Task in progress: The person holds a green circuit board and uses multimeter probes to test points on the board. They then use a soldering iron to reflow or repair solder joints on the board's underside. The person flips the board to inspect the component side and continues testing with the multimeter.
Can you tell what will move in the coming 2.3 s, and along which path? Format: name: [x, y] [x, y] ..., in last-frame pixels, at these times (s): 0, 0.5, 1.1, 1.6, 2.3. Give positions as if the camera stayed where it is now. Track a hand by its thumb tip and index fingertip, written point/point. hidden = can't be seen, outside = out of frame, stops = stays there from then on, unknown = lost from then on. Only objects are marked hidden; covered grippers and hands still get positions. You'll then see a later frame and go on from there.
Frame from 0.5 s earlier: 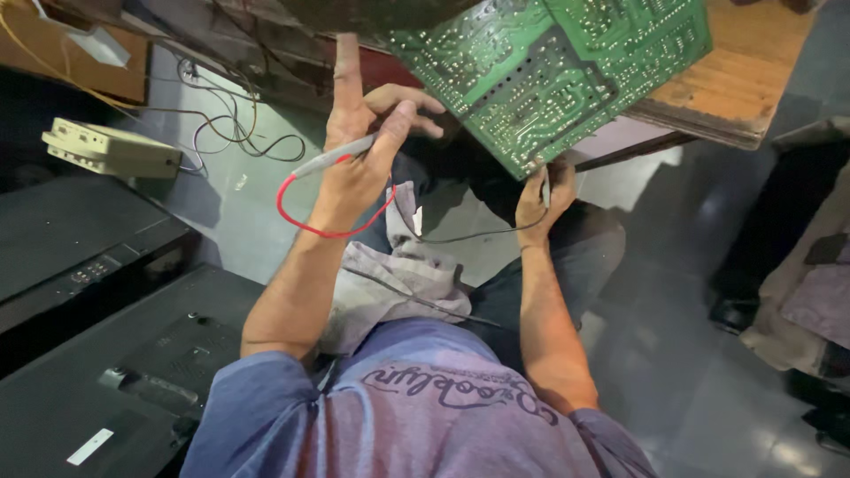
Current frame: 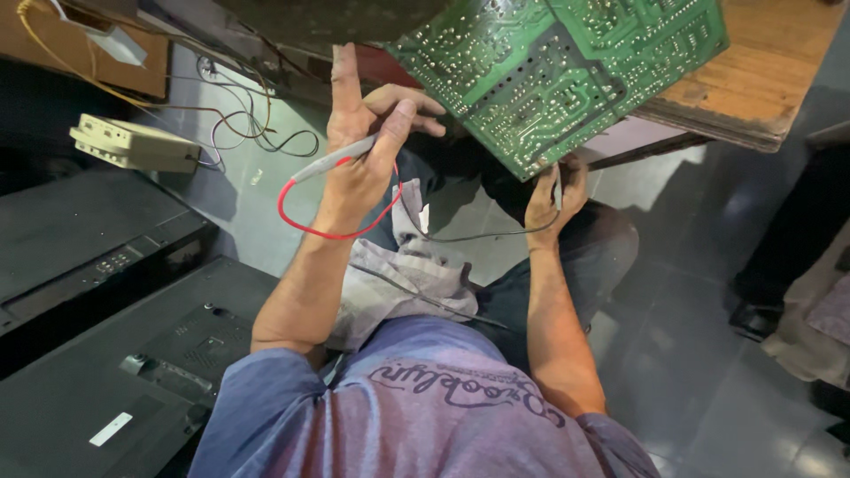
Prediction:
grey multimeter probe with black lead: [558, 187] [556, 188] [558, 191] [553, 191] [605, 209]
right hand: [554, 160]/[561, 154] [553, 162]/[558, 155] [553, 164]/[560, 157] [551, 163]/[555, 156] [612, 190]/[623, 181]

